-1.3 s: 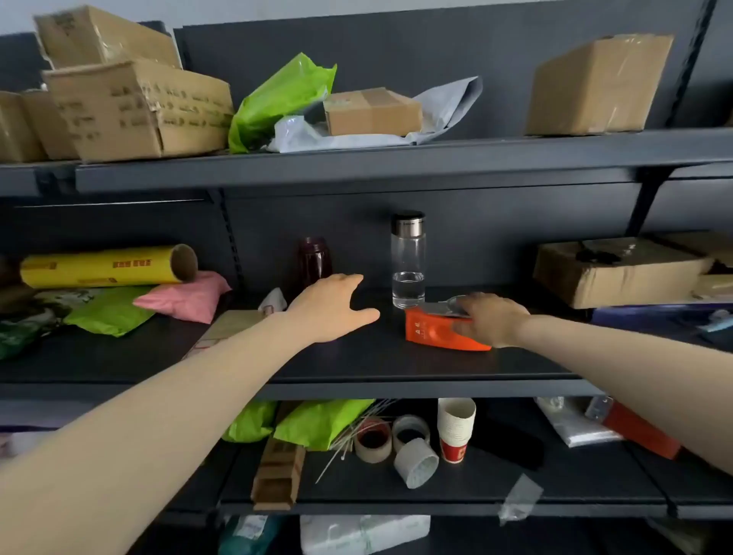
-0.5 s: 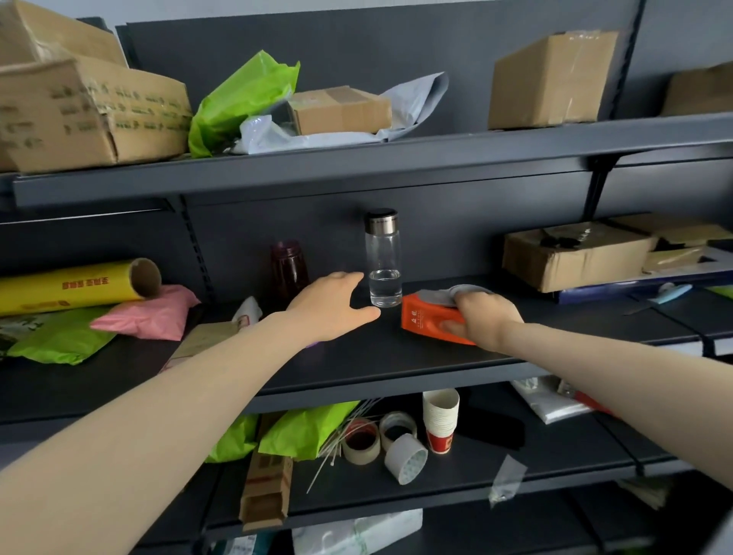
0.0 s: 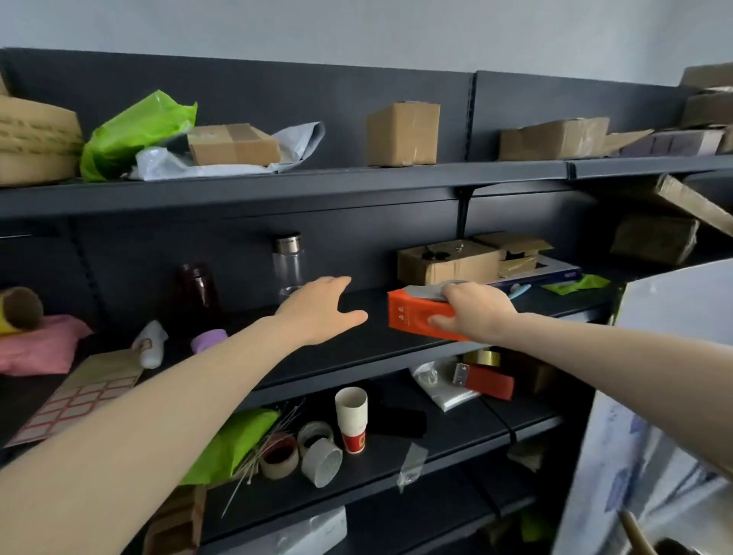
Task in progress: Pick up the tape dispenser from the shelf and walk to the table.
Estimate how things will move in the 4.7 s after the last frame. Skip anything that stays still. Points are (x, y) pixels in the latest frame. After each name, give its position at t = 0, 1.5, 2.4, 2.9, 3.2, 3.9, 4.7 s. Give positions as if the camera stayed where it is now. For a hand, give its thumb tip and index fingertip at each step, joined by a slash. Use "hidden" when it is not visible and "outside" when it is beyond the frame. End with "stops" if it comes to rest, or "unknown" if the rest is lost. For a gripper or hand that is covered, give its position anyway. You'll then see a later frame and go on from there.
orange tape dispenser: (428, 314) outside hidden hidden hidden outside outside
left hand: (368, 312)/(350, 273) outside outside outside outside outside outside
right hand: (426, 315)/(438, 299) outside unknown

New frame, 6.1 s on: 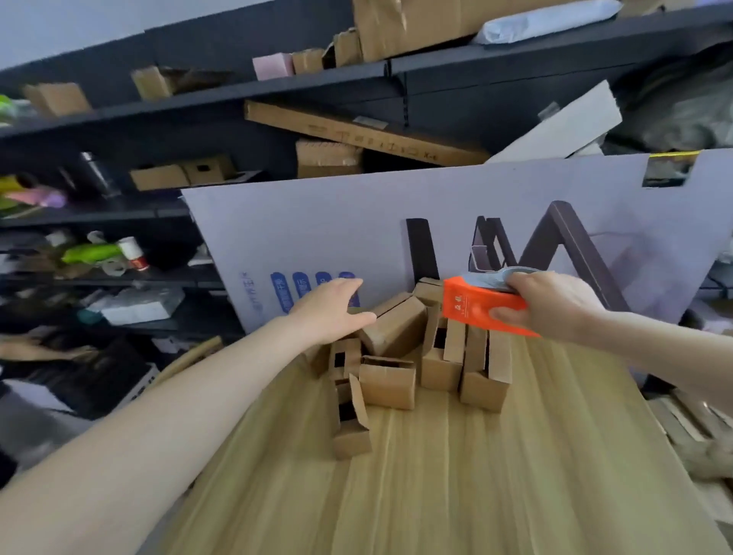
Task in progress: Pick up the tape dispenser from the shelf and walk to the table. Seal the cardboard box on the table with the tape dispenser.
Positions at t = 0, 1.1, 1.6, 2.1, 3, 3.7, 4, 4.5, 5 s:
orange tape dispenser: (488, 304) (412, 340) (404, 355) (420, 381) (452, 448) (437, 449) stops
small cardboard box: (350, 418) (350, 418) (354, 420) (371, 441) (415, 492) (402, 478) stops
left hand: (376, 312)/(362, 273) (344, 372)/(332, 353) (356, 388)/(327, 393) (362, 435)/(347, 410) (396, 474)/(411, 477) (371, 430)/(373, 424) (390, 436)/(400, 447) (400, 442)/(403, 450) (394, 458)/(397, 449)
right hand: (493, 303)/(507, 292) (414, 340)/(430, 334) (406, 355)/(421, 351) (423, 381)/(435, 376) (450, 442)/(455, 451) (432, 441)/(440, 451) stops

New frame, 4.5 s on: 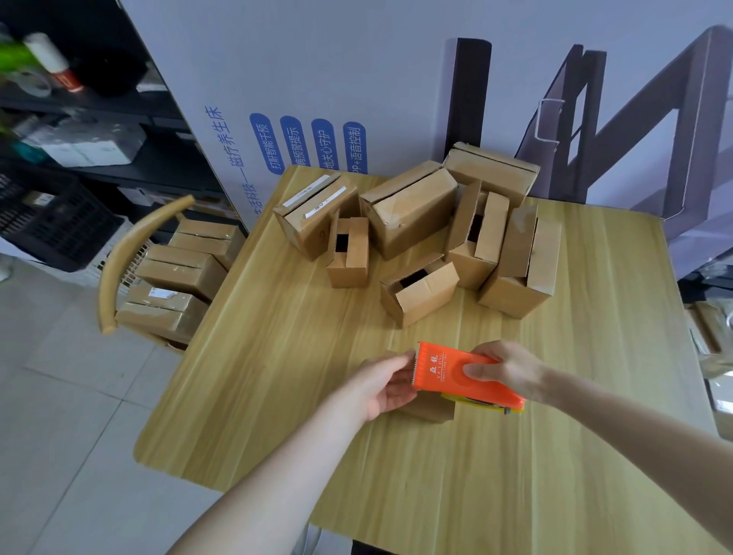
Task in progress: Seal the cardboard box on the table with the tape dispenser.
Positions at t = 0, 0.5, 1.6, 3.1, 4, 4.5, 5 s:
orange tape dispenser: (466, 378) (464, 379) (432, 366) (428, 371) (428, 370) (445, 377) (520, 412)
small cardboard box: (417, 397) (417, 397) (417, 397) (408, 393) (414, 393) (419, 391) (424, 382)
left hand: (417, 356)/(419, 366) (407, 372)/(412, 364) (344, 349)/(351, 347) (378, 363)/(367, 377) (387, 346)/(403, 346) (389, 343)/(403, 358) (390, 344)/(396, 345)
right hand: (464, 368)/(464, 374) (463, 374)/(463, 378) (427, 360)/(439, 365) (418, 363)/(431, 364) (418, 353)/(434, 360) (437, 361)/(457, 374) (519, 402)/(531, 415)

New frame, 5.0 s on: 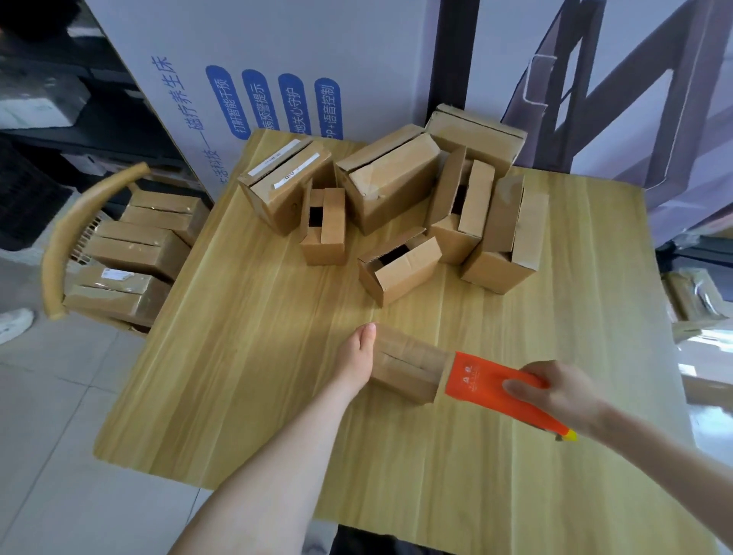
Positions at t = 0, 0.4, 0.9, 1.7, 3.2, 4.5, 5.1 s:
orange tape dispenser: (504, 392) (498, 398) (493, 394) (470, 391) (525, 355) (552, 367) (504, 372)
small cardboard box: (405, 364) (411, 365) (415, 368) (411, 364) (406, 408) stops
left hand: (369, 324)/(376, 325) (369, 325)/(376, 329) (413, 352)/(406, 322) (427, 353)/(412, 345) (467, 302)/(473, 306) (379, 306)/(376, 304) (377, 343)/(373, 341)
right hand: (503, 382)/(515, 396) (492, 380)/(511, 398) (489, 375)/(510, 392) (467, 377)/(475, 389) (543, 356)/(535, 352) (549, 352)/(574, 367) (502, 356)/(529, 368)

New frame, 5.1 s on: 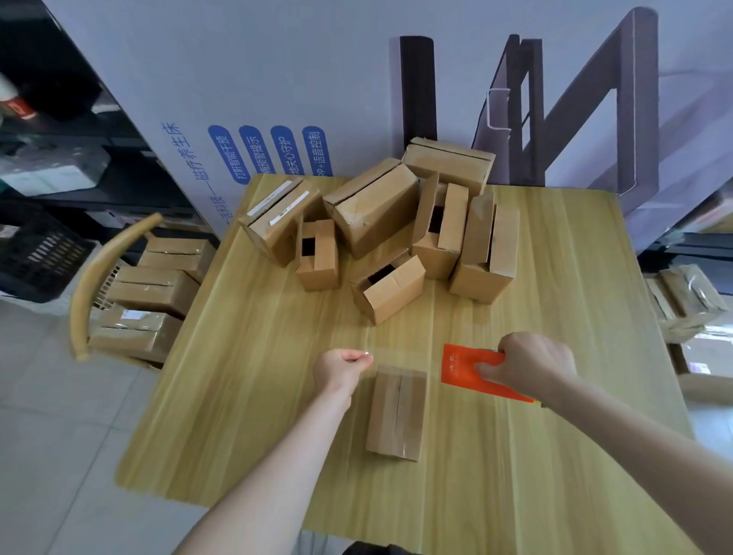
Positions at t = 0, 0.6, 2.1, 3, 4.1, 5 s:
orange tape dispenser: (486, 373) (464, 378) (448, 363) (449, 364) (451, 364) (455, 362)
small cardboard box: (397, 413) (394, 409) (409, 395) stops
left hand: (369, 357)/(366, 356) (375, 358)/(358, 356) (384, 382)/(359, 374) (397, 375)/(407, 358) (390, 371)/(411, 357) (372, 368)/(371, 378)
right hand: (481, 358)/(509, 367) (462, 365)/(487, 376) (454, 346)/(453, 371) (456, 344)/(455, 370) (461, 343)/(460, 367) (465, 343)/(464, 367)

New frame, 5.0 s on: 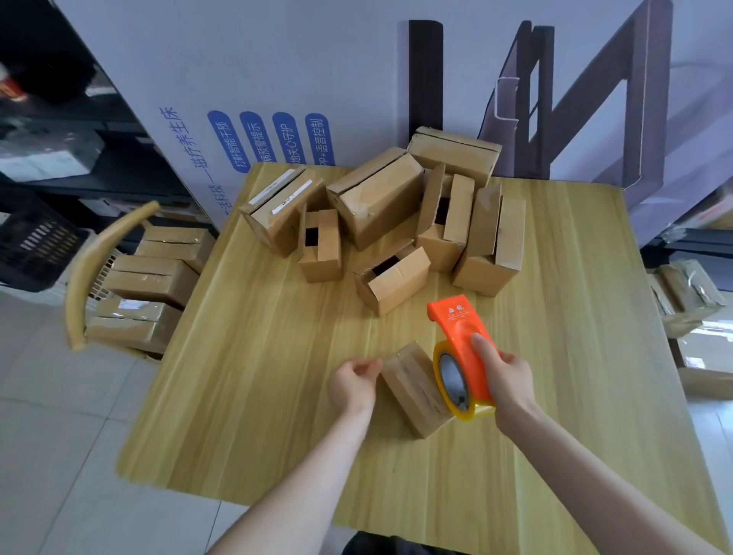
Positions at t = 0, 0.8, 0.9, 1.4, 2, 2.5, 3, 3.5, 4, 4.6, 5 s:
orange tape dispenser: (463, 354) (498, 371) (493, 369) (489, 362) (482, 363) (516, 401) (495, 397) (483, 392) (476, 372) (493, 344) (467, 350)
small cardboard box: (416, 390) (410, 393) (413, 396) (405, 397) (405, 397) (405, 397) (405, 397) (408, 394) (410, 396) (432, 387) (433, 387)
left hand: (377, 360)/(375, 369) (395, 365)/(385, 353) (406, 353)/(399, 340) (439, 313)/(447, 322) (408, 327)/(419, 318) (400, 334)/(402, 334) (397, 338)/(397, 337) (391, 341)/(389, 334) (398, 349)/(398, 357) (392, 365)/(399, 371) (409, 371)/(416, 349)
right hand: (473, 335)/(471, 359) (507, 360)/(505, 378) (498, 360)/(501, 373) (497, 360)/(501, 369) (489, 355)/(506, 371) (515, 387)/(534, 402) (492, 384)/(511, 398) (486, 378)/(507, 394) (478, 358)/(499, 370) (504, 332)/(503, 365) (476, 338)/(470, 363)

